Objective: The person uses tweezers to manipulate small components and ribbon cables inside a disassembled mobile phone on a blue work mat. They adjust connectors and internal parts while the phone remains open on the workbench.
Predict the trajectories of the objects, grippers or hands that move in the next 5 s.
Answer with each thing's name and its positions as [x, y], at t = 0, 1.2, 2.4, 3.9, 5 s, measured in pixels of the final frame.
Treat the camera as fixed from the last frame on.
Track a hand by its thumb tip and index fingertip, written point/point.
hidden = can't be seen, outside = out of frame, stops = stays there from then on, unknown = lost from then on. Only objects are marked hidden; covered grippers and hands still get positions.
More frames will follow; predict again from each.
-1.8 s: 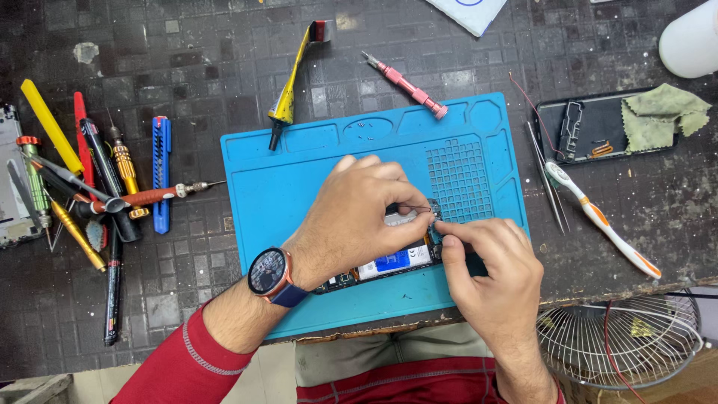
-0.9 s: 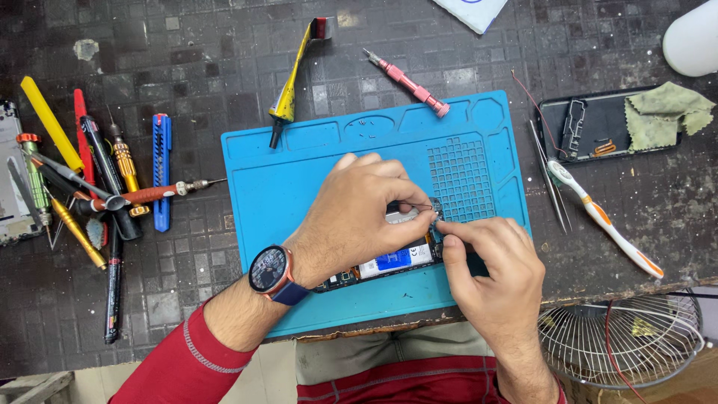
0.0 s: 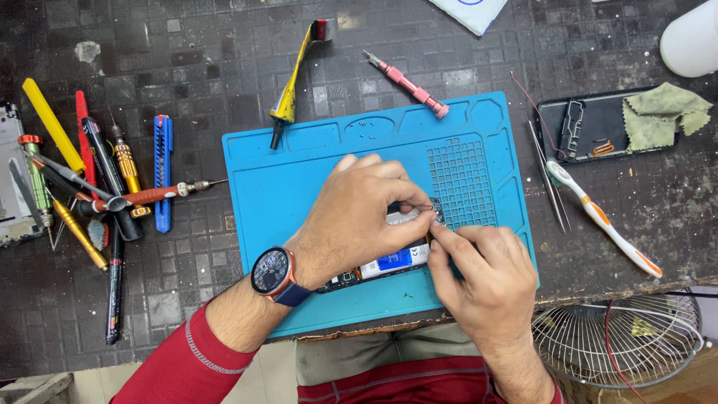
opened black smartphone: [384, 255] [384, 264] [395, 264] [376, 256] [377, 258]
small blue circuit board: [435, 219] [437, 221] [425, 229] stops
left hand: [427, 224]/[422, 218] [432, 240]/[426, 233] [403, 244]/[414, 234] [398, 234]/[414, 226] [397, 232]/[409, 223]
right hand: [437, 244]/[437, 226] [437, 240]/[448, 233] [432, 241]/[436, 232] [450, 235]/[451, 224] [448, 234]/[448, 228]

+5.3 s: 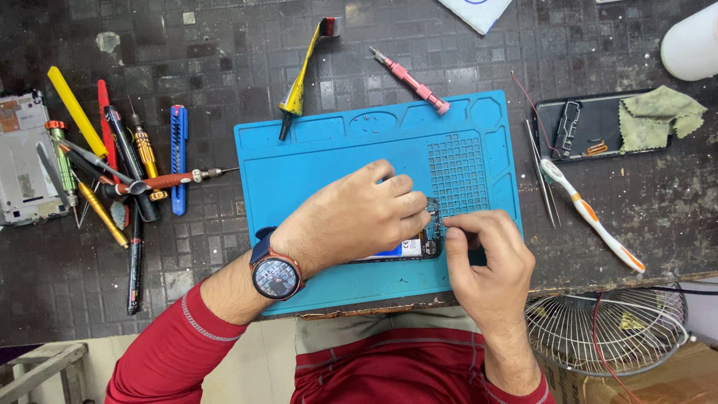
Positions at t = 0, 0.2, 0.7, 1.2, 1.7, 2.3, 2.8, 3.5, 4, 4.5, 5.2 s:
left hand: [406, 226]/[414, 215] [407, 228]/[412, 216] [408, 226]/[408, 217] [406, 219]/[413, 212] [406, 221]/[423, 210] [405, 220]/[420, 210] [404, 218]/[418, 209] [407, 216]/[424, 202] [420, 211]/[427, 200] [422, 209]/[428, 194] [415, 207]/[425, 186]
right hand: [452, 227]/[451, 220] [445, 231]/[444, 221] [434, 237]/[433, 226] [434, 237]/[432, 223] [450, 229]/[446, 219] [437, 235]/[434, 222] [433, 238]/[431, 220] [447, 233]/[444, 223] [443, 234]/[442, 221] stops

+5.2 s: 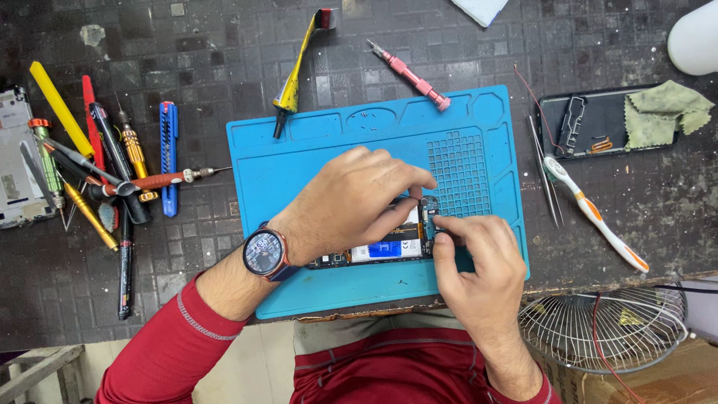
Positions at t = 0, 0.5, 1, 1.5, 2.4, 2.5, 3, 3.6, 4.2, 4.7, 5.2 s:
opened black smartphone: [379, 241] [381, 242] [380, 242] [378, 243] [378, 244] [378, 244] [378, 244] [378, 236] [373, 235] [374, 234] [363, 227]
small blue circuit board: [430, 222] [427, 215] [421, 215] [403, 210] hidden hidden hidden hidden hidden hidden [291, 271]
left hand: [415, 207]/[426, 186] [405, 203]/[420, 181] [401, 203]/[416, 183] [406, 203]/[414, 186] [403, 209]/[413, 195] [404, 209]/[412, 195] [401, 222]/[402, 202] [400, 240]/[389, 209] [364, 274]/[388, 212] [351, 270]/[365, 214] [328, 224]/[380, 210]
right hand: [441, 234]/[440, 220] [440, 235]/[439, 221] [438, 236]/[438, 223] [424, 243]/[423, 209] [419, 243]/[423, 200] [419, 243]/[421, 201] [420, 238]/[417, 202] [419, 238]/[421, 200] [417, 242]/[414, 204] [415, 243]/[415, 206] [387, 281]/[414, 232]

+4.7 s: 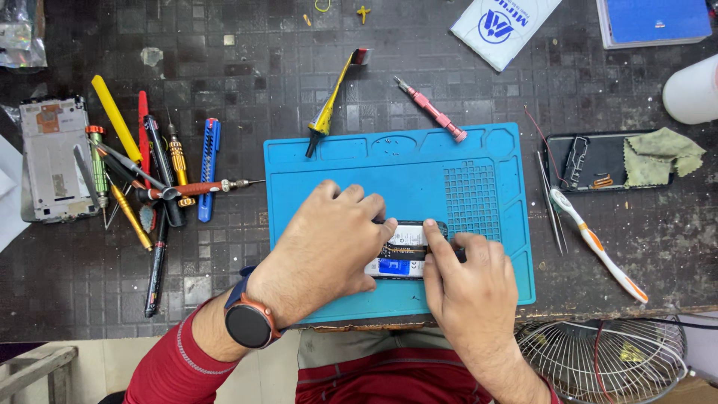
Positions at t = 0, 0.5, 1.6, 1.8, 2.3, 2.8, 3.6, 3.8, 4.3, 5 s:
opened black smartphone: [389, 250] [379, 242] [383, 236] [379, 238] [385, 234] [392, 233] [404, 231] [404, 229] stops
metal tweezers: [552, 203] [552, 203] [552, 203] [552, 203] [546, 194] [538, 217] [529, 246] [524, 242] [513, 295] [468, 310]
small blue circuit board: hidden [332, 270] [332, 270] [332, 270] [332, 270] [332, 270] [348, 247] [349, 248] [354, 254] [363, 260]
left hand: [367, 283]/[382, 230] [347, 238]/[397, 226] [370, 208]/[396, 180] [352, 274]/[342, 210] [331, 300]/[309, 234] [339, 283]/[323, 226] [348, 281]/[357, 263] [348, 283]/[361, 265] [354, 285]/[348, 240] [379, 293]/[355, 222]
right hand: [428, 260]/[429, 224] [400, 295]/[428, 249] [392, 314]/[406, 273] [499, 261]/[533, 235] [542, 227]/[557, 227] [558, 249]/[563, 246] [550, 272]/[533, 246] [534, 282]/[525, 248] [457, 296]/[462, 283] [423, 296]/[437, 284]

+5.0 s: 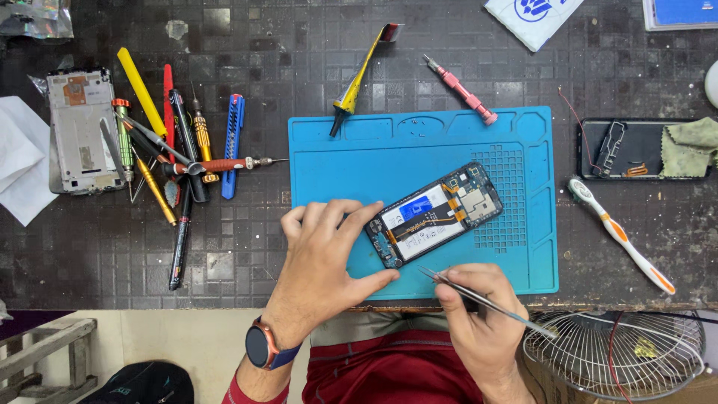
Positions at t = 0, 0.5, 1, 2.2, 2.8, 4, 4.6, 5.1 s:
opened black smartphone: [432, 215] [447, 219] [446, 219] [446, 213] stops
metal tweezers: [490, 304] [534, 316] [522, 317] [552, 307] [495, 263] [489, 257] [480, 266] [477, 268]
small blue circuit board: [383, 246] [383, 246] [453, 279] [461, 273] stops
left hand: [397, 280]/[377, 207] [454, 290]/[409, 252] [439, 270]/[418, 231] [453, 261]/[412, 207] [446, 265]/[417, 206] [445, 265]/[417, 207] [446, 264]/[418, 207] [451, 266]/[420, 207]
right hand: [441, 287]/[457, 276] [482, 288]/[508, 285] [470, 286]/[496, 286] [498, 287]/[506, 281] [474, 275]/[492, 260] [463, 267]/[473, 254] [462, 270]/[470, 262] [461, 268]/[469, 263]

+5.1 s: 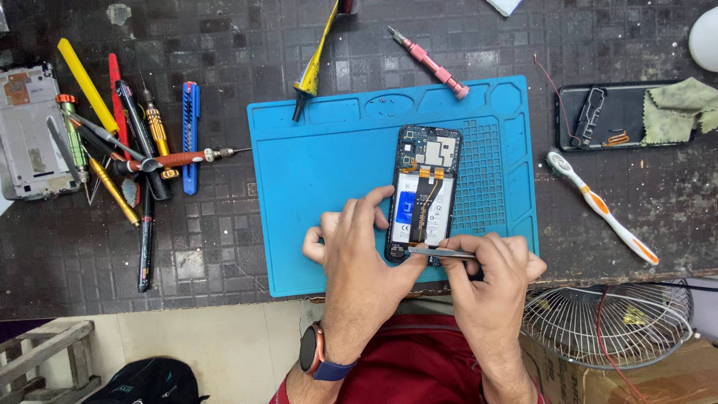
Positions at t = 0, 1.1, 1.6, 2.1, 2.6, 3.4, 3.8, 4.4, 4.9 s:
opened black smartphone: [424, 195] [423, 194] [424, 194] [422, 196] [421, 195] [446, 202] [450, 201] [445, 212] [441, 216]
metal tweezers: [451, 254] [450, 253] [452, 245] [441, 254] [464, 260] [524, 274] [498, 304] [491, 315] [488, 289]
small blue circuit board: [433, 260] [435, 261] [429, 261] [422, 260] [416, 259] [408, 255] stops
left hand: [427, 253]/[393, 193] [425, 256]/[390, 192] [426, 249]/[391, 193] [428, 251]/[390, 193] [443, 277]/[386, 194] [419, 280]/[413, 181] [429, 184]/[456, 135] [479, 176]/[482, 140] [474, 176]/[475, 140]
right hand: [440, 253]/[448, 248] [445, 255]/[449, 247] [436, 254]/[450, 244] [438, 261]/[445, 247] [458, 255]/[457, 244] [481, 264]/[489, 255] [452, 276]/[481, 277] [446, 291]/[471, 282] [446, 264]/[468, 264]

